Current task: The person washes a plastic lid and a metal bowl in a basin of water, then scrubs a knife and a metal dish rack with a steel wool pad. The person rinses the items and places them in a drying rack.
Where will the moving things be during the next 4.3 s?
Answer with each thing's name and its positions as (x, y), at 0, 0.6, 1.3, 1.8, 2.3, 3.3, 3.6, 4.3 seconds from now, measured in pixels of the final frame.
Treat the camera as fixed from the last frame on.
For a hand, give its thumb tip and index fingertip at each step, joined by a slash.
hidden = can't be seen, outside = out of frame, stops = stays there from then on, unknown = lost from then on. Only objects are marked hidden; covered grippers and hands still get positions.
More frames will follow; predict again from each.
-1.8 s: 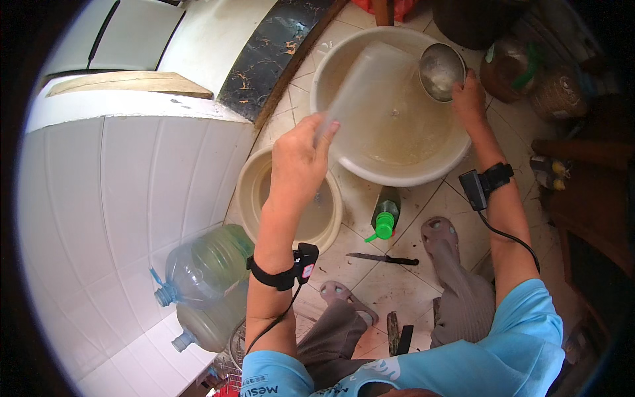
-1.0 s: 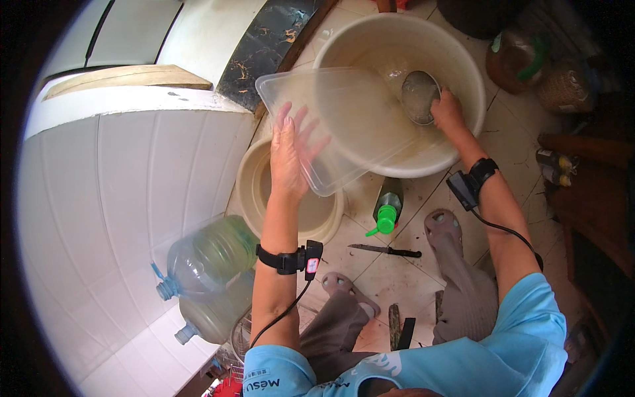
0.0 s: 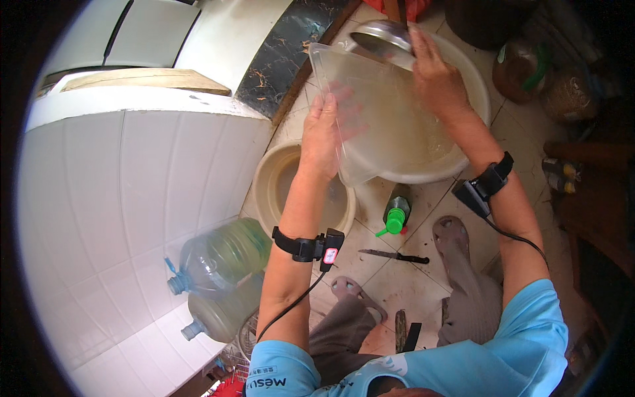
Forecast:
clear rectangular plastic lid: (361, 109) (340, 107) (359, 105) (347, 102) (341, 88) (335, 104) (344, 99) (390, 63)
small metal bowl: (385, 43) (417, 103) (377, 65) (429, 112) (405, 105) (422, 73) (449, 72) (538, 252)
left hand: (330, 93)/(337, 83) (301, 94)/(310, 81) (320, 85)/(325, 75) (324, 94)/(320, 78) (289, 108)/(283, 80) (292, 139)/(279, 102) (309, 132)/(294, 97) (313, 136)/(315, 96)
right hand: (418, 64)/(416, 33) (437, 111)/(434, 113) (419, 85)/(416, 48) (442, 118)/(444, 109) (416, 124)/(415, 118) (445, 94)/(443, 73) (474, 95)/(478, 65) (537, 269)/(546, 256)

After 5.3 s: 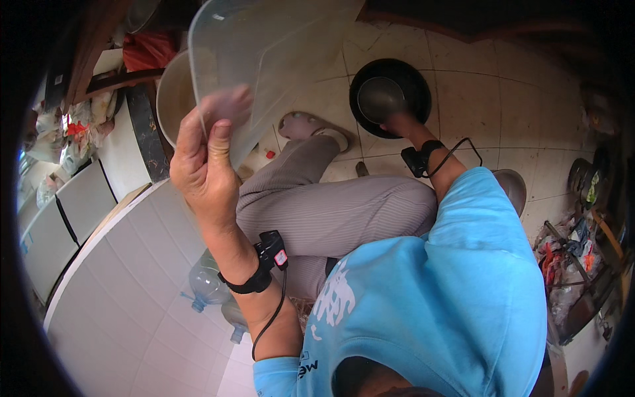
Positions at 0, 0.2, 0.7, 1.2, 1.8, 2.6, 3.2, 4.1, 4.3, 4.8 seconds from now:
clear rectangular plastic lid: (266, 55) (282, 49) (309, 54) (330, 44) (396, 59) (524, 93) (508, 89) (552, 90) (564, 77) (581, 53)
small metal bowl: (383, 100) (389, 97) (404, 98) (403, 102) (442, 124) (438, 123) (466, 121) (507, 122) (519, 118) (543, 117)
left hand: (222, 118)/(218, 94) (236, 115)/(230, 89) (254, 122)/(246, 94) (269, 110)/(264, 80) (321, 111)/(326, 80) (486, 84)/(491, 71) (475, 82)/(478, 66) (536, 49)/(544, 47) (545, 40)/(553, 38) (554, 56)/(556, 50)
right hand: (382, 116)/(381, 109) (394, 107)/(398, 98) (414, 103)/(417, 88) (419, 106)/(422, 97) (450, 131)/(451, 132) (438, 134)/(434, 133) (463, 147)/(477, 137) (509, 144)/(518, 140) (526, 143)/(536, 135) (551, 137)/(551, 132)

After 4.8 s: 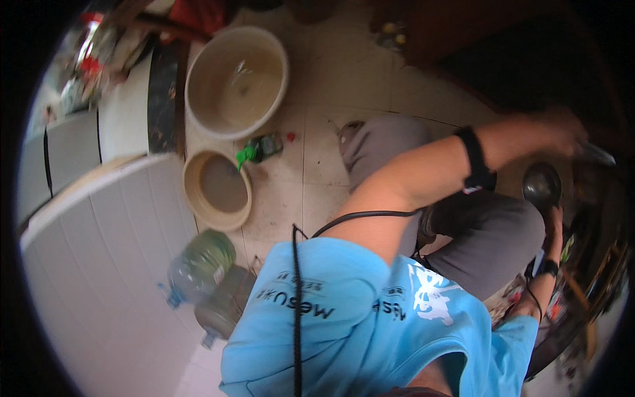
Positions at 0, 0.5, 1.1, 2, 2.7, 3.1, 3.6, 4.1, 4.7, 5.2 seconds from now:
clear rectangular plastic lid: (593, 152) (596, 137) (547, 144) (541, 176) (535, 163) (537, 158) (536, 168) (541, 176) (543, 198) (539, 204)
small metal bowl: (542, 186) (551, 188) (525, 184) (505, 205) (456, 171) (454, 171) (477, 185) (508, 200) (486, 249) hidden
left hand: (574, 151)/(576, 146) (585, 144)/(580, 142) (551, 135)/(553, 130) (550, 157)/(549, 149) (529, 152)/(531, 142) (532, 150)/(532, 139) (532, 154)/(533, 145) (537, 164)/(538, 156) (531, 184)/(536, 179) (504, 220)/(517, 228)
right hand: (545, 203)/(545, 199) (560, 200)/(560, 193) (524, 195)/(526, 191) (480, 202)/(489, 207) (437, 173)/(445, 173) (429, 177)/(435, 179) (459, 190)/(466, 188) (478, 202)/(494, 191) (485, 239)/(481, 232) (552, 233)/(552, 220)

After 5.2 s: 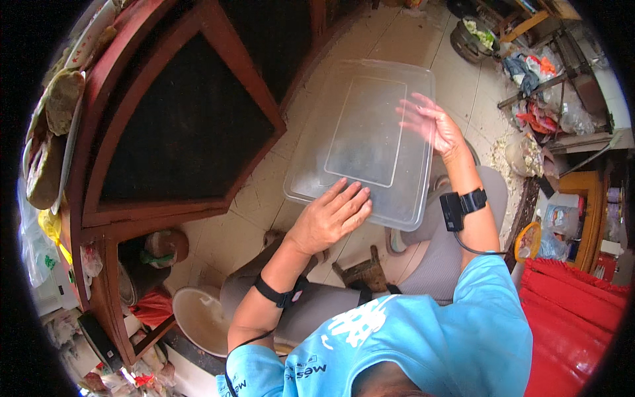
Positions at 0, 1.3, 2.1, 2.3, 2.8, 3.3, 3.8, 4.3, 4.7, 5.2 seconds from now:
clear rectangular plastic lid: (365, 137) (405, 76) outside outside hidden hidden hidden hidden hidden hidden
left hand: (352, 217)/(367, 202) (345, 200)/(338, 174) outside/(439, 2) outside outside outside/(375, 3) (469, 22)/(414, 30) (550, 78)/(510, 68) (601, 112)/(574, 95) unknown
right hand: (422, 103)/(411, 93) (424, 103)/(432, 95) (571, 45)/(562, 45) unknown

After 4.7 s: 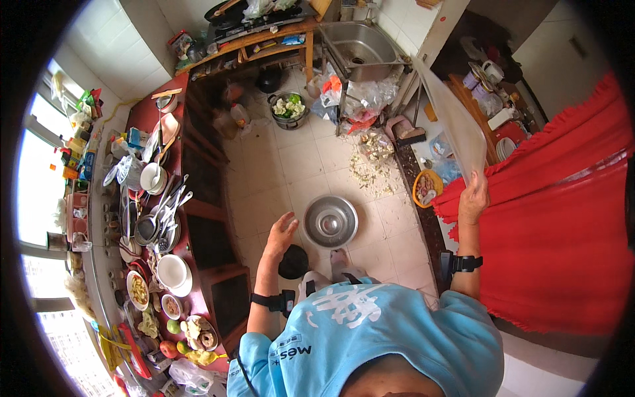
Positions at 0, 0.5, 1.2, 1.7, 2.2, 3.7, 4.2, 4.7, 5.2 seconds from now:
clear rectangular plastic lid: (456, 124) (431, 119) (409, 127) (412, 93) (395, 85) (258, 56) (239, 57) (202, 53) (171, 51)
left hand: (296, 221)/(292, 214) (304, 196)/(300, 189) (395, 128)/(387, 116) (409, 116)/(396, 101) (403, 104)/(385, 91) (253, 65)/(246, 67) (201, 76)/(208, 82) (179, 85)/(185, 85) (164, 96)/(169, 96)
right hand: (473, 176)/(475, 171) (463, 179)/(466, 170) (442, 172)/(438, 154) (447, 111)/(450, 93) (452, 98)/(455, 79) (302, 46)/(290, 35) (269, 42)/(261, 42) (224, 37)/(225, 39) (186, 36)/(187, 36)

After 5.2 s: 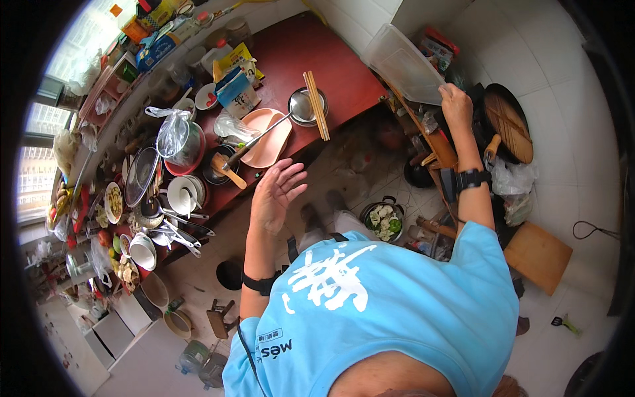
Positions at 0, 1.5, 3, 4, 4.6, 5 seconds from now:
clear rectangular plastic lid: (405, 66) (387, 65) hidden (398, 199) (401, 198) (397, 190)
left hand: (274, 167)/(289, 162) (270, 158)/(281, 151) (345, 186)/(350, 187) (373, 197)/(372, 196) (379, 196)/(376, 194) (383, 193)/(380, 191)
right hand: (441, 88)/(443, 87) (409, 55)/(415, 52) (406, 217)/(407, 220) (396, 224)/(396, 223) (392, 222)/(392, 221) (387, 220)/(386, 219)

